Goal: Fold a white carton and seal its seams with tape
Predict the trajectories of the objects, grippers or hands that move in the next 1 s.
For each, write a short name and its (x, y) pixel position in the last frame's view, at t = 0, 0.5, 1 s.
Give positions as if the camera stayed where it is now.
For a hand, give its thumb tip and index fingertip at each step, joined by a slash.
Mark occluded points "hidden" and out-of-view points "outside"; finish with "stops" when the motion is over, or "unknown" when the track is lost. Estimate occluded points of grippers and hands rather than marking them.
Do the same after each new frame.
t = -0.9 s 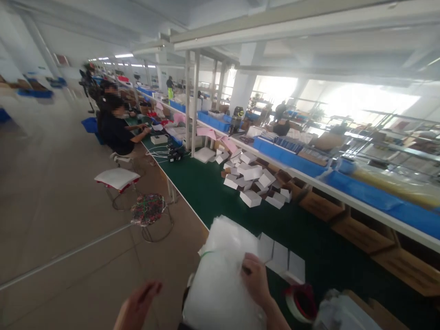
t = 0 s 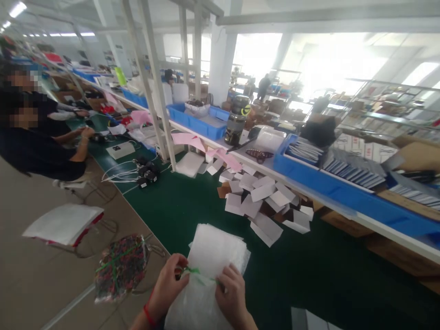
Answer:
bundle of bubble wrap bags with green tie: (210, 278) (194, 212) (196, 208)
left hand: (188, 274)/(188, 266) (183, 208)/(186, 204) (187, 203)/(189, 205)
right hand: (223, 281)/(221, 293) (199, 220)/(196, 220) (190, 207)/(189, 210)

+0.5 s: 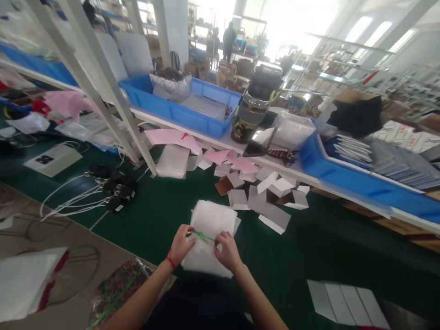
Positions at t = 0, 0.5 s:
left hand: (194, 239)/(196, 232) (197, 230)/(200, 230)
right hand: (218, 245)/(215, 247) (202, 232)/(203, 239)

